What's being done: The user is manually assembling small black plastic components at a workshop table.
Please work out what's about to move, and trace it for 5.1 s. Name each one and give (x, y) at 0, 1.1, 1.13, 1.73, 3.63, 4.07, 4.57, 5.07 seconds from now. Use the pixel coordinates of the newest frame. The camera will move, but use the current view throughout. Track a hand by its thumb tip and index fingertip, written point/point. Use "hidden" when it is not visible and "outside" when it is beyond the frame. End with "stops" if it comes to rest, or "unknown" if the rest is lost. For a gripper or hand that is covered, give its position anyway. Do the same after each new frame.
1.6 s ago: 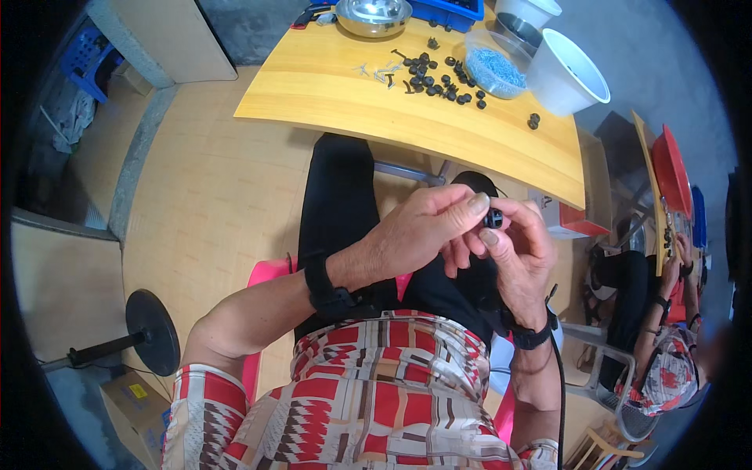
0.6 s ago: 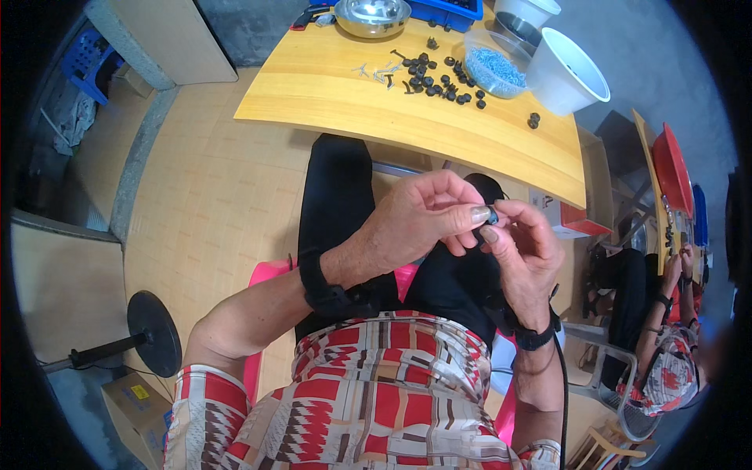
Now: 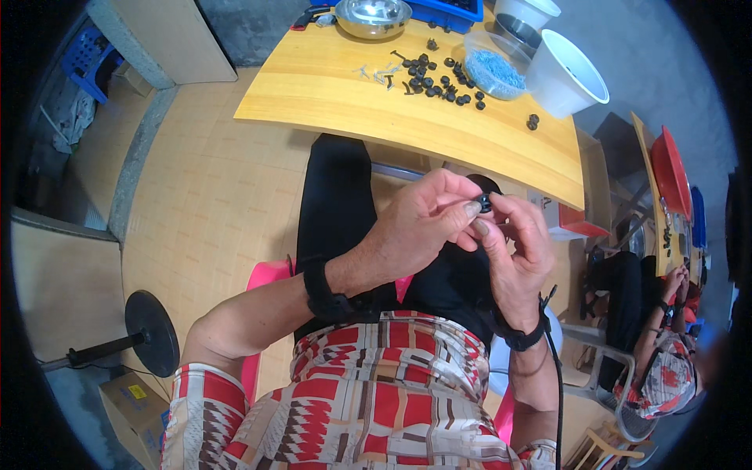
round black plastic cap: (484, 203) hidden hidden hidden hidden hidden (469, 201) hidden
left hand: (472, 205)/(477, 198) (478, 226)/(470, 224) (477, 224)/(469, 222) (467, 188)/(471, 203) (469, 183)/(452, 212) (469, 191)/(447, 216) (465, 181)/(456, 218) (468, 173)/(464, 225)
right hand: (483, 224)/(495, 198) (475, 231)/(483, 211) (475, 231)/(482, 211) (469, 221)/(479, 198) (454, 205)/(475, 213) (450, 215)/(480, 224) (459, 216)/(476, 194) (479, 195)/(479, 184)

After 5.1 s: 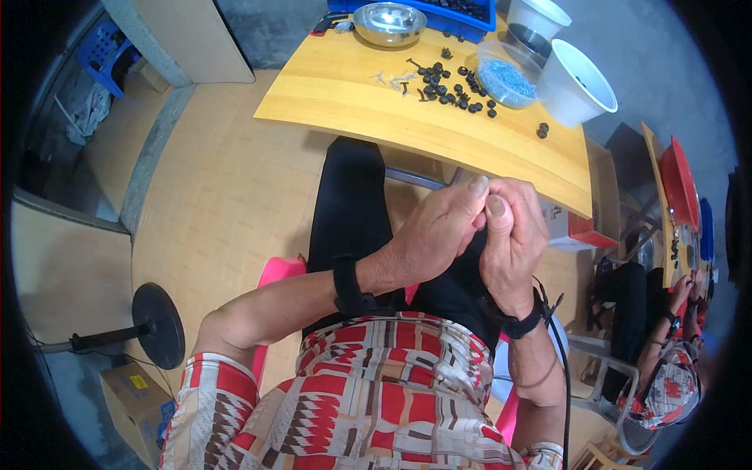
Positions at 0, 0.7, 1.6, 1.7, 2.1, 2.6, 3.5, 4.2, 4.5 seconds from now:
round black plastic cap: hidden hidden (471, 184) (473, 188) (477, 197) (476, 194) (475, 189) (486, 159) (489, 164)
left hand: (476, 176)/(472, 226) (451, 127)/(454, 174) (464, 176)/(456, 194) (467, 177)/(458, 197) (477, 178)/(463, 210) (470, 179)/(468, 230) (472, 171)/(455, 208) (482, 140)/(476, 167) (487, 148)/(480, 178)
right hand: (487, 197)/(487, 187) (467, 154)/(464, 139) (461, 195)/(472, 172) (460, 201)/(471, 175) (460, 209)/(477, 189) (483, 196)/(486, 211) (466, 203)/(471, 179) (481, 175)/(486, 149) (481, 176)/(487, 151)

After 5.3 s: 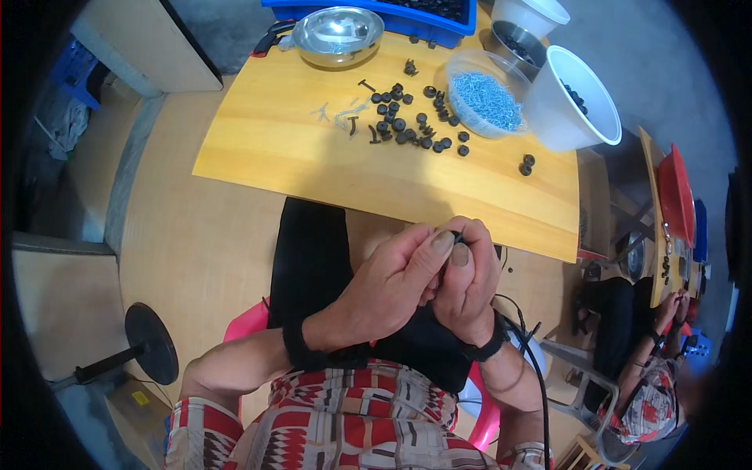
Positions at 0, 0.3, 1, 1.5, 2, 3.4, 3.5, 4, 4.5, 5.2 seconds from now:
round black plastic cap: (456, 237) (446, 222) (446, 215) (445, 216) (443, 225) (437, 199) (439, 201) (438, 192) (435, 181) (438, 197)
left hand: (443, 236)/(447, 267) (431, 216)/(435, 249) (433, 196)/(434, 234) (434, 198)/(437, 237) (440, 209)/(430, 241) (423, 186)/(429, 227) (425, 186)/(427, 230) (430, 187)/(434, 229) (431, 187)/(446, 195) (421, 178)/(425, 223)
right hand: (452, 246)/(442, 234) (449, 225)/(432, 217) (456, 219)/(442, 207) (441, 230)/(443, 206) (437, 235)/(442, 211) (438, 208)/(435, 190) (437, 212)/(434, 192) (439, 211)/(435, 192) (447, 185)/(432, 181) (437, 207)/(432, 183)

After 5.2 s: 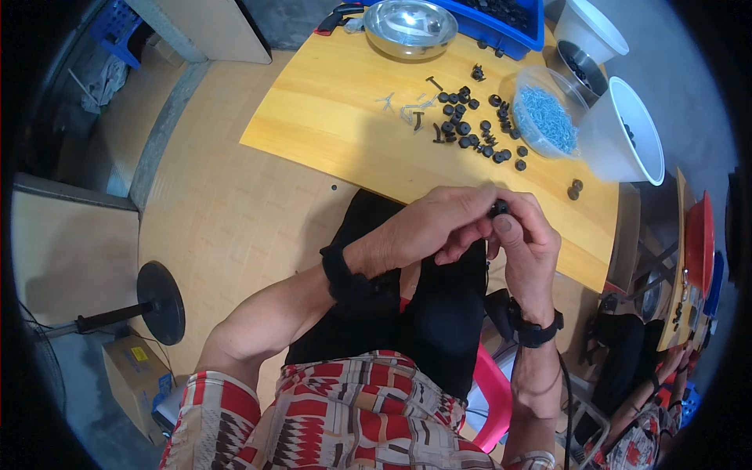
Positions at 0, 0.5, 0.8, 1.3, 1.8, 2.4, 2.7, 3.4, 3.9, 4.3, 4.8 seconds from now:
round black plastic cap: (499, 208) (502, 236) (493, 219) (498, 222) (504, 224) (482, 185) stops
black plastic insert with blue pin: hidden hidden hidden hidden hidden (483, 212) (480, 219) (492, 248) (498, 263) (494, 258) (490, 254)
left hand: (487, 186)/(481, 231) (492, 222)/(470, 260) (484, 196)/(467, 248) (488, 209)/(468, 260) (501, 221)/(483, 266) (480, 218)/(489, 227) (477, 228)/(483, 234) (486, 256)/(494, 237) (485, 262)/(501, 252) (481, 258)/(499, 246) (481, 260)/(494, 245)
right hand: (496, 217)/(493, 193) (484, 242)/(491, 231) (502, 222)/(496, 232) (483, 239)/(493, 243) (519, 211)/(502, 238) (494, 170)/(498, 187) (516, 189)/(511, 192) (504, 251)/(502, 244) (513, 273)/(510, 259) (504, 268)/(504, 258) (498, 267)/(500, 257)

